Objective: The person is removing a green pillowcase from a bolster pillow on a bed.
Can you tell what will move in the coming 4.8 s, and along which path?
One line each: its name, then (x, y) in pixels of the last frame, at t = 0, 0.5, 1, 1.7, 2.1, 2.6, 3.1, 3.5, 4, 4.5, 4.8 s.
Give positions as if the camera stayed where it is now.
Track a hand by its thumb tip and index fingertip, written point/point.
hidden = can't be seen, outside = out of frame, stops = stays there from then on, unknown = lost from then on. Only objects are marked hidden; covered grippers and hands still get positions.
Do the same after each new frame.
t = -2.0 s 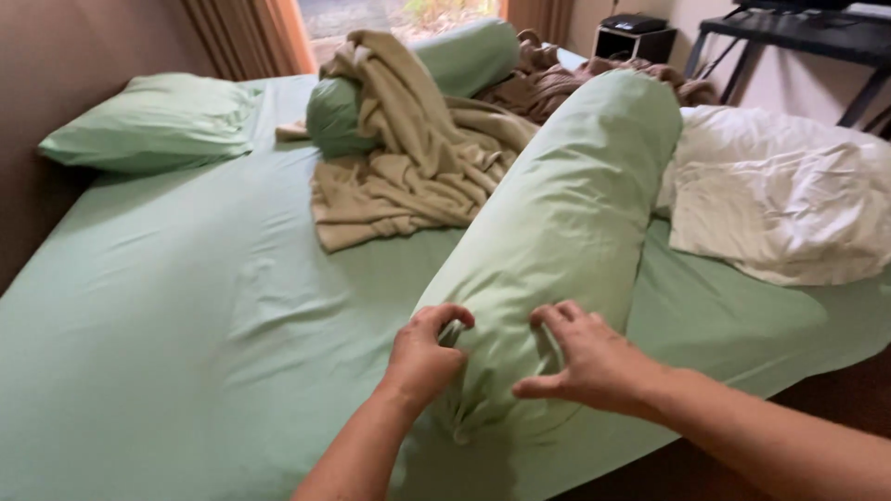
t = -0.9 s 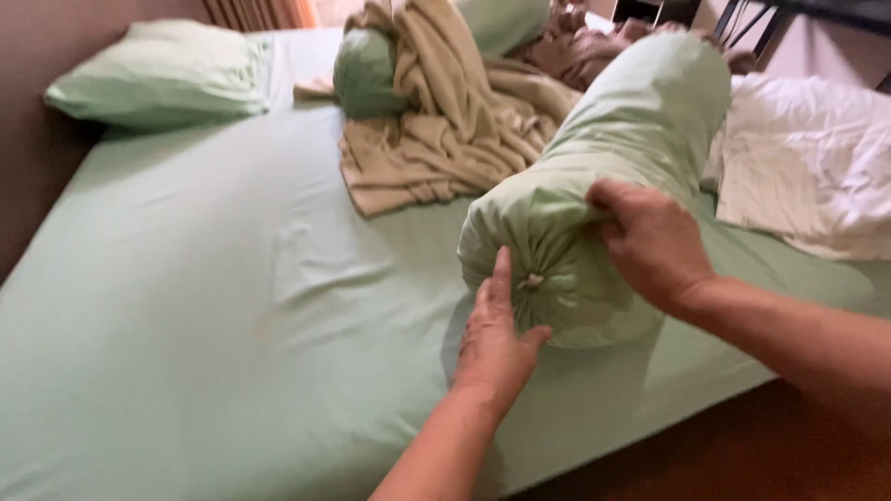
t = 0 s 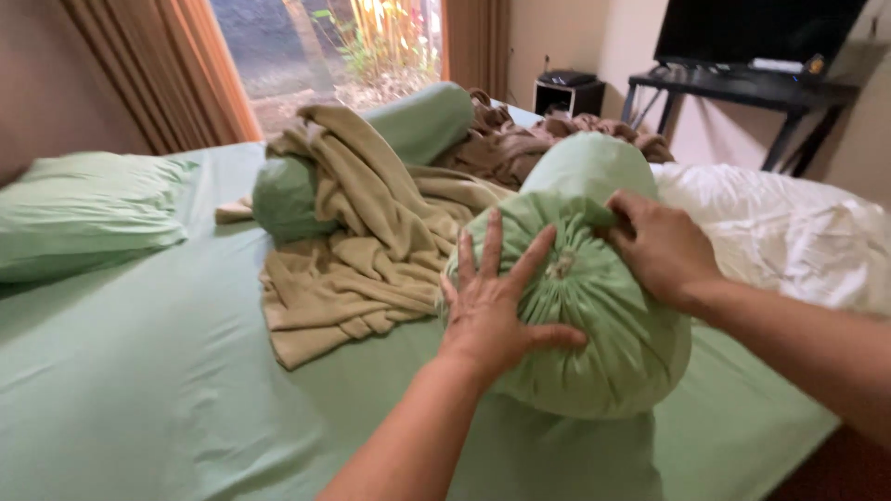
green bolster pillowcase: (582, 244) (559, 208) (589, 201) (597, 206) (589, 205) (586, 207) (585, 210) (582, 207) (580, 207) stops
left hand: (577, 347)/(551, 230) (603, 303)/(586, 202) (598, 320)/(596, 222) (600, 312)/(597, 224) (602, 312)/(595, 222) (604, 319)/(599, 224) (612, 320)/(604, 226) (611, 319)/(601, 229) (607, 320)/(603, 231) (610, 317)/(605, 230) (615, 317)/(606, 230)
right hand: (600, 230)/(612, 223) (594, 239)/(585, 228) (595, 254)/(593, 244) (614, 237)/(606, 243) (627, 247)/(610, 244) (634, 239)/(626, 247) (653, 235)/(647, 234) (658, 260)/(636, 239) (619, 272)/(622, 276) (625, 248)/(626, 258) (651, 230)/(637, 237)

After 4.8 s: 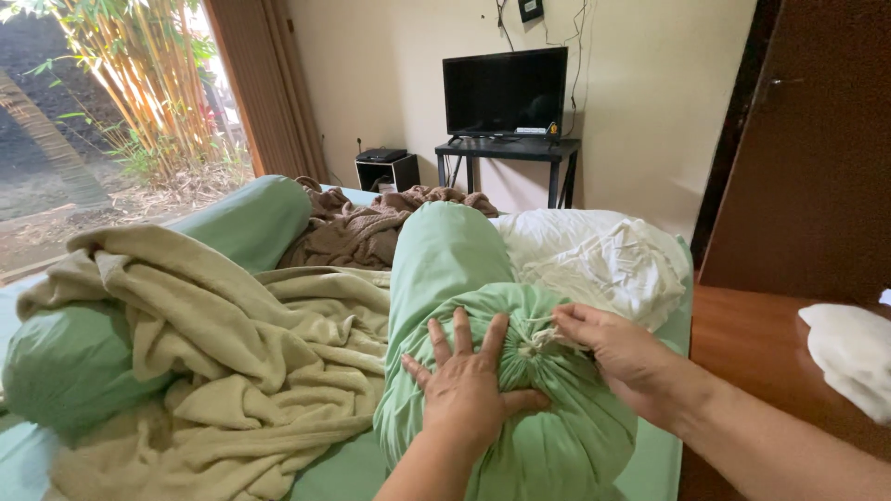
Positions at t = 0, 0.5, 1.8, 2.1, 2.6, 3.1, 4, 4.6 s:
green bolster pillowcase: (469, 299) (489, 298) (550, 289) (557, 289) (564, 282) (565, 282) (551, 285) (546, 288)
left hand: (548, 409)/(503, 316) (555, 405)/(505, 314) (539, 359)/(546, 306) (552, 359)/(558, 308) (560, 359)/(559, 298) (570, 353)/(568, 298) (566, 352)/(577, 334) (571, 354)/(579, 329)
right hand: (554, 314)/(537, 319) (600, 267)/(585, 272) (598, 292)/(579, 294) (624, 259)/(589, 253) (595, 320)/(582, 314) (611, 301)/(595, 299) (632, 338)/(623, 355) (618, 335)/(600, 328)

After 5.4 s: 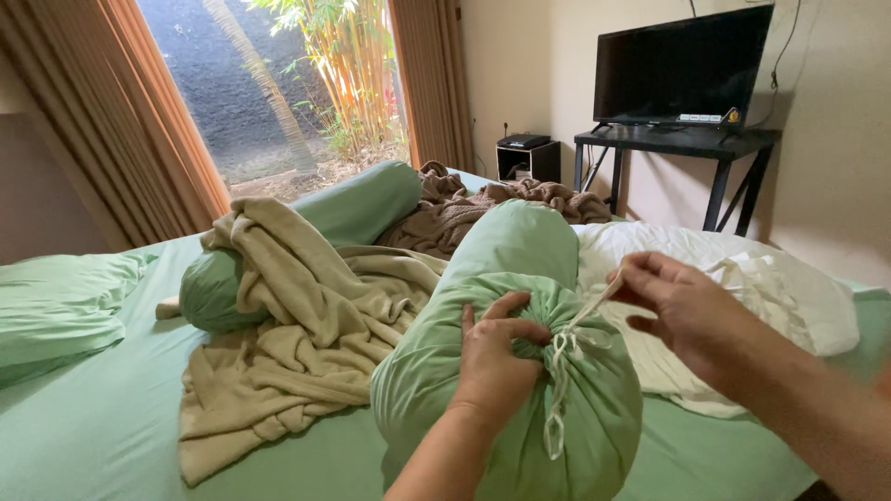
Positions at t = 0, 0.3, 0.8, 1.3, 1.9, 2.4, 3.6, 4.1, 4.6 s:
left hand: (536, 365)/(553, 344) (541, 368)/(553, 344) (559, 342)/(558, 340) (559, 333)/(559, 341) (545, 332)/(554, 341) (549, 342)/(553, 344) (539, 310)/(555, 340) (564, 347)/(560, 333) (549, 329)/(542, 341)
right hand: (631, 272)/(614, 274) (655, 247)/(640, 247) (587, 340)/(571, 332) (579, 342)/(571, 334) (556, 341)/(569, 347) (577, 346)/(568, 348) (584, 334)/(567, 313) (568, 328)/(560, 307) (601, 293)/(580, 285)

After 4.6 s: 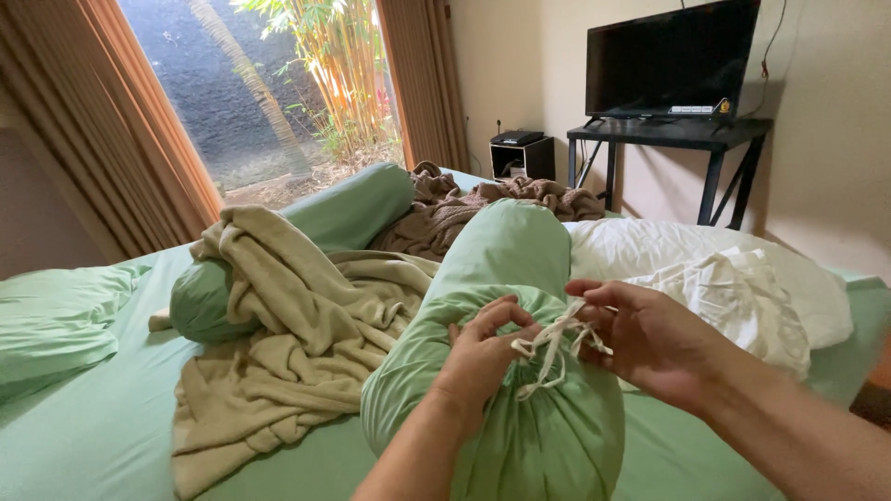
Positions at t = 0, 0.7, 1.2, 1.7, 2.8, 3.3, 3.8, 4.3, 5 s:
left hand: (539, 331)/(532, 343) (562, 347)/(562, 322) (558, 333)/(556, 340) (570, 334)/(568, 335) (576, 351)/(574, 341) (561, 334)/(562, 340) (560, 330)/(567, 342) (530, 343)/(547, 361) (535, 362)/(522, 334)
right hand: (589, 294)/(568, 286) (566, 319)/(537, 285) (591, 301)/(577, 253) (588, 291)/(569, 258) (598, 304)/(573, 287) (570, 337)/(585, 321) (581, 337)/(572, 338) (611, 302)/(601, 300) (606, 312)/(591, 303)

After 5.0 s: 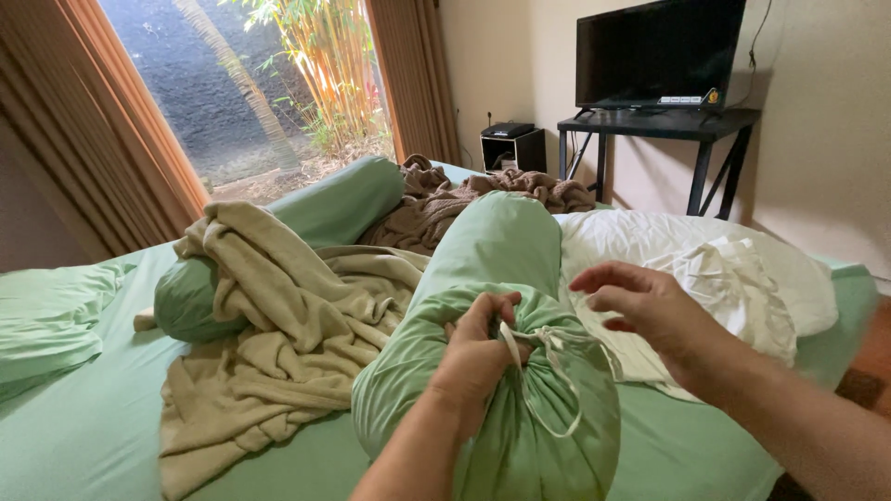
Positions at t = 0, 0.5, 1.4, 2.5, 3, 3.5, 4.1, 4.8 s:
green bolster pillowcase: (491, 284) (497, 286) (496, 289) (495, 289) (487, 297) (522, 319) (483, 339) (431, 384)
beige bolster pillow: hidden hidden hidden hidden (547, 365) (508, 401) (469, 450) outside
left hand: (522, 359)/(508, 330) (536, 349)/(532, 346) (543, 357)/(548, 346) (560, 368)/(554, 357) (534, 371)/(533, 361) (427, 463)/(466, 390) outside/(306, 457) outside
right hand: (592, 306)/(577, 298) (554, 328)/(546, 341) (599, 279)/(591, 281) (578, 353)/(569, 353) (584, 379)/(559, 322) (566, 414)/(550, 328) (657, 465)/(580, 367) outside/(445, 464)

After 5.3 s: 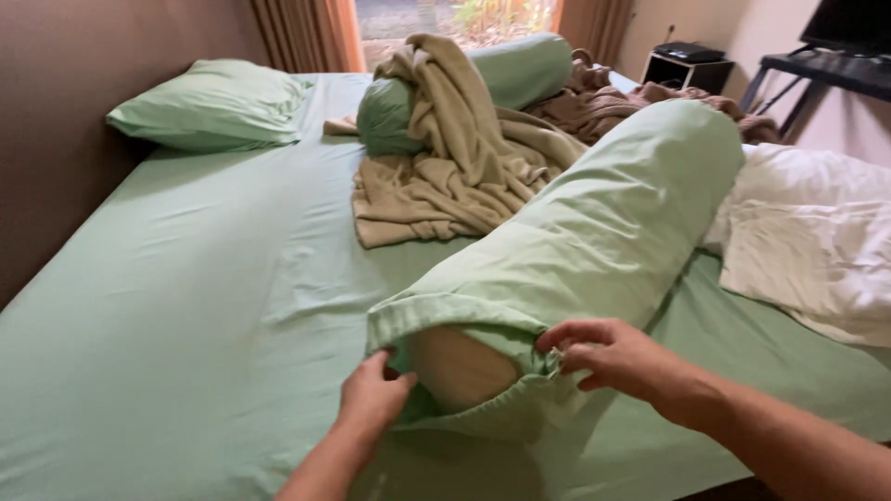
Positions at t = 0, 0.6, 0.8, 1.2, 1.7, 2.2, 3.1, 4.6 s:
green bolster pillowcase: (585, 244) (583, 244) (575, 243) (568, 235) (571, 238) (586, 196) (558, 158) (445, 180)
beige bolster pillow: (462, 365) (442, 361) (452, 378) (465, 369) (509, 375) (519, 315) (436, 228) (339, 270)
left hand: (410, 379)/(393, 357) (438, 397)/(462, 397) (429, 365)/(466, 378) (436, 341)/(441, 357) (466, 388)/(466, 384) (536, 347)/(516, 359) (421, 230)/(425, 243) (280, 269)/(276, 273)
right hand: (565, 356)/(540, 355) (439, 388)/(448, 281) (479, 332)/(470, 287) (482, 304)/(473, 296) (454, 307)/(429, 235) (505, 207)/(502, 215) (489, 194)/(495, 161) (512, 260)/(523, 278)

